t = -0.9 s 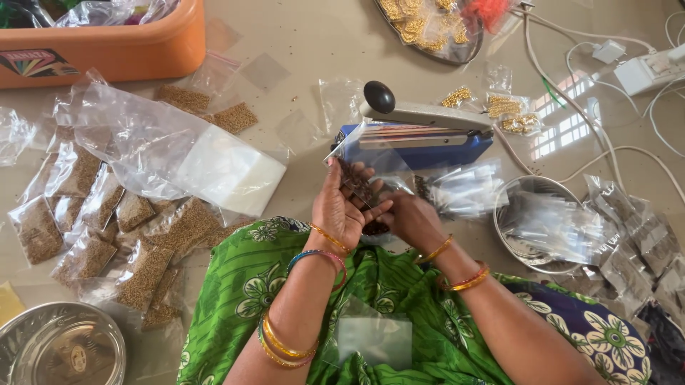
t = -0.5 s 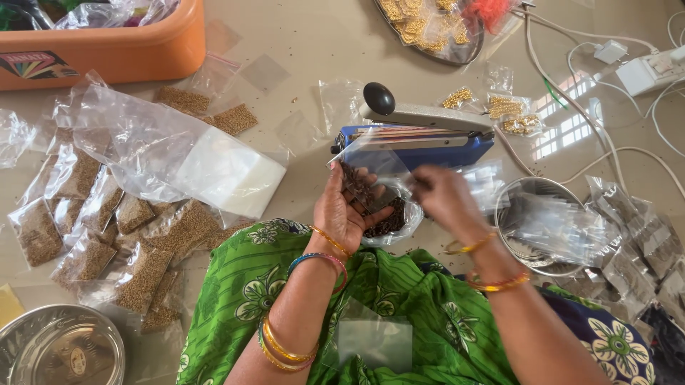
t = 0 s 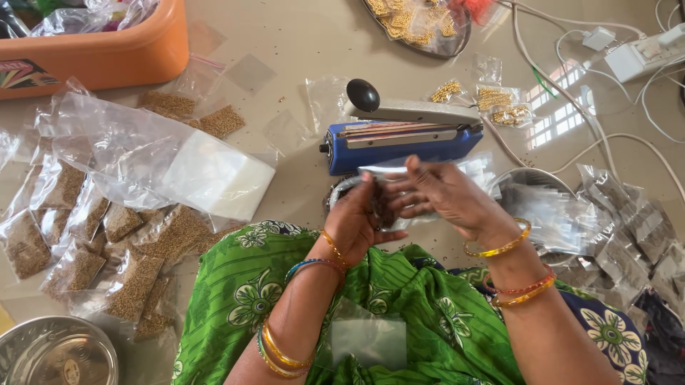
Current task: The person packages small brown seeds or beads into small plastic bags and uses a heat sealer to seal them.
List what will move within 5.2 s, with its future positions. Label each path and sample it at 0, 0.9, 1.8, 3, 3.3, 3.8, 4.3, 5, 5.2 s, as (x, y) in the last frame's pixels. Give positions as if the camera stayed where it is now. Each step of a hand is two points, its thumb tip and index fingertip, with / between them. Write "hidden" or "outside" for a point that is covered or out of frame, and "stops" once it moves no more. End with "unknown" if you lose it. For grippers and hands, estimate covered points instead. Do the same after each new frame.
small clear plastic pouch: (394, 195) (458, 178) (472, 171) stops
small clear plastic pouch: hidden (377, 339) (381, 196) (367, 196) (380, 206) (375, 182) (322, 163) (331, 160) (333, 162)
left hand: (366, 174)/(399, 187) (367, 335)/(360, 310) (377, 187)/(372, 188) (346, 190)/(344, 195) (378, 205)/(384, 200) (361, 153)/(367, 163) (285, 144)/(311, 153) (291, 143)/(317, 150) (292, 142)/(319, 150)
right hand: (415, 163)/(392, 181) (438, 185)/(434, 175) (391, 211)/(389, 204) (363, 225)/(363, 202) (368, 233)/(369, 214) (370, 206)/(368, 179) (396, 187)/(401, 189) (356, 222)/(364, 190) (361, 221)/(363, 200)

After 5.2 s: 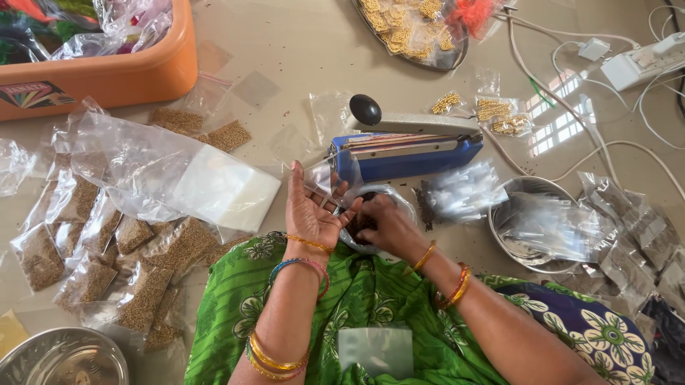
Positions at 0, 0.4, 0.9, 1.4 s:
small clear plastic pouch: (333, 182) (336, 188) (370, 199) (355, 190)
left hand: (293, 165)/(319, 170) (298, 168)/(323, 180) (345, 184)/(371, 201) (316, 184)/(348, 190)
right hand: (363, 236)/(363, 216) (378, 208)/(380, 200) (393, 193)/(390, 188) (398, 199)/(395, 196)

